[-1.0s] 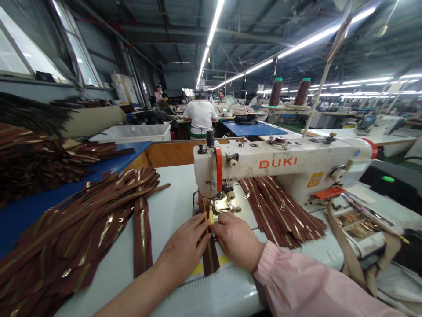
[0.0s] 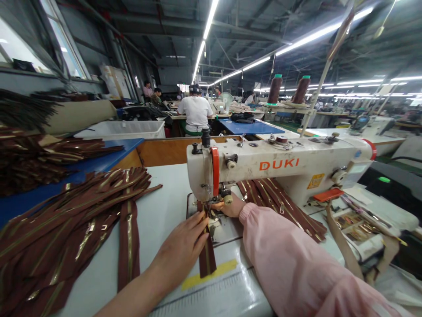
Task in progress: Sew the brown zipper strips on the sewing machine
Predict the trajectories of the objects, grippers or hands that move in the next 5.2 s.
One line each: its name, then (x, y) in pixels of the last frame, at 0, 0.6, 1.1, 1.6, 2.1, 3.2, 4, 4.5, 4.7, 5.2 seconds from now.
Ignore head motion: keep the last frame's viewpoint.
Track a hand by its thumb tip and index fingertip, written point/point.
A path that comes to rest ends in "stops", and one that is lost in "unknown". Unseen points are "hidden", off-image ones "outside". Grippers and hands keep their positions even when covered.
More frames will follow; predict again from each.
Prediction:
brown zipper strip with gold teeth: (206, 238) (207, 234) (211, 237) (211, 236) (210, 236) (211, 238) (210, 232) stops
left hand: (205, 233)/(209, 220) (207, 231)/(211, 220) (210, 235)/(213, 221) (210, 235)/(213, 221) (209, 236)/(212, 222) (213, 286)/(223, 272) (211, 285)/(224, 269) (210, 285)/(225, 264) stops

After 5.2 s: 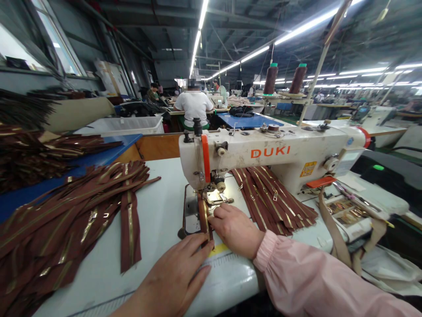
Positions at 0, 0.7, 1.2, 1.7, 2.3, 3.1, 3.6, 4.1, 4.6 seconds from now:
brown zipper strip with gold teeth: (204, 216) (203, 203) (203, 197) (202, 196) (191, 210) (196, 251) (169, 253) (144, 267) (145, 268)
left hand: (204, 267)/(217, 244) (206, 235)/(212, 222) (206, 222)/(205, 210) (204, 215)/(206, 207) (182, 250)/(189, 236) (197, 260)/(196, 262) (104, 294)/(148, 253) (196, 233)/(208, 233) (200, 228)/(206, 232)
right hand: (211, 228)/(213, 230) (211, 219)/(212, 220) (210, 214)/(211, 216) (212, 213)/(214, 218) (214, 213)/(214, 221) (215, 243)/(211, 249) (201, 228)/(199, 226) (209, 215)/(204, 218) (211, 220)/(209, 223)

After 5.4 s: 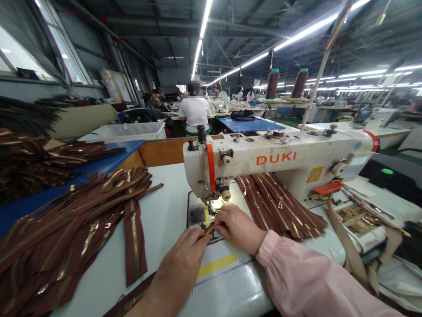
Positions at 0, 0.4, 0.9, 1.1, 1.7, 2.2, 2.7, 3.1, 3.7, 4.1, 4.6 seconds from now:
brown zipper strip with gold teeth: (152, 280) (200, 247) (219, 281) (217, 280) (214, 270) (213, 269) (212, 267) (212, 260) (215, 266) (217, 265) (219, 265)
left hand: (201, 245)/(215, 240) (204, 254)/(215, 251) (207, 253)/(221, 247) (206, 255)/(219, 245) (206, 235)/(214, 226) (205, 230)/(214, 219) (205, 232)/(214, 222) (205, 233)/(214, 224) (209, 239)/(215, 224) (223, 297)/(232, 278) (223, 285)/(236, 266)
right hand: (217, 226)/(217, 230) (215, 226)/(214, 229) (214, 226)/(211, 227) (215, 224)/(211, 228) (219, 231)/(216, 235) (216, 232)/(216, 234) (216, 232)/(216, 234) (216, 232)/(216, 234) (221, 227)/(218, 232) (229, 255)/(223, 261) (225, 255)/(222, 262)

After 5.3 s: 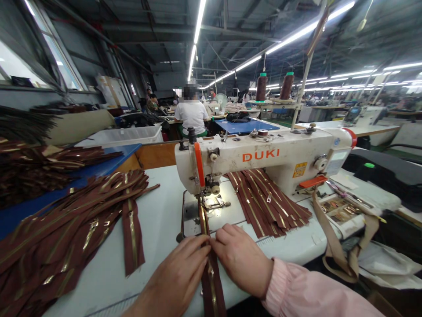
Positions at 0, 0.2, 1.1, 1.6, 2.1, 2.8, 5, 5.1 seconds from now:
brown zipper strip with gold teeth: hidden hidden hidden hidden hidden hidden (244, 204) (241, 216)
left hand: (202, 260)/(215, 252) (200, 248)/(214, 243) (201, 250)/(214, 244) (200, 250)/(213, 243) (200, 239)/(211, 234) (198, 223)/(207, 217) (189, 249)/(191, 235) (227, 251)/(227, 239)
right hand: (215, 253)/(214, 251) (214, 252)/(214, 251) (216, 253)/(217, 253) (216, 256)/(217, 256) (214, 242)/(216, 244) (210, 219)/(209, 220) (242, 203)/(244, 197) (234, 216)/(242, 208)

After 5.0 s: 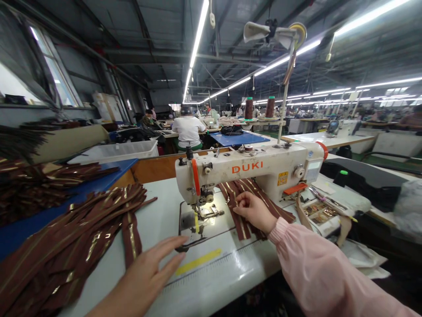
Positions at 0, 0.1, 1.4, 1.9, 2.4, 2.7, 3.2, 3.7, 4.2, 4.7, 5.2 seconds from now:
brown zipper strip with gold teeth: (236, 211) (232, 221) (230, 267) (177, 264) (192, 234) (194, 235) (195, 236) (195, 239) (194, 235) (194, 242) (195, 236)
left hand: (187, 251)/(189, 240) (220, 250)/(220, 242) unknown
right hand: (234, 210)/(236, 205) (227, 221)/(233, 214) (223, 230)/(214, 241) (186, 264)/(177, 285) (200, 243)/(203, 246) (200, 243)/(204, 244) (203, 233)/(200, 234) (201, 236)/(199, 238) (201, 234)/(201, 235) (202, 236)/(197, 241) (204, 230)/(199, 232)

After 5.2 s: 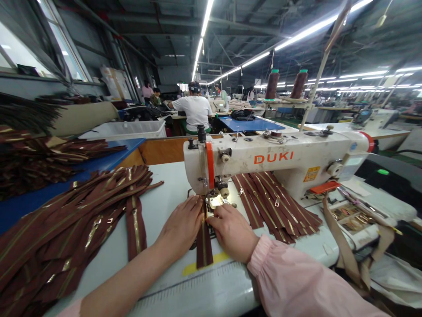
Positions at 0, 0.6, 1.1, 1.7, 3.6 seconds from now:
left hand: (202, 213)/(206, 206) (201, 225)/(210, 212) (202, 223)/(210, 215) (202, 223)/(208, 217) (209, 224)/(211, 214)
right hand: (214, 224)/(207, 225) (213, 224)/(208, 224) (212, 227)/(206, 226) (211, 228)/(207, 228) (206, 197)/(206, 194)

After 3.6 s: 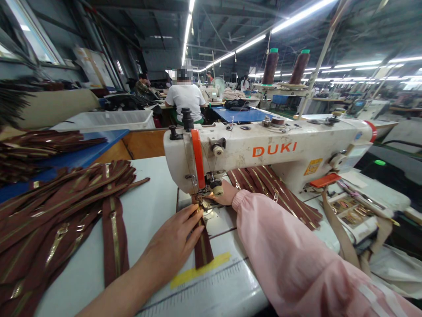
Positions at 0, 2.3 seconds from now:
right hand: (197, 195)/(198, 192) (210, 193)/(208, 194)

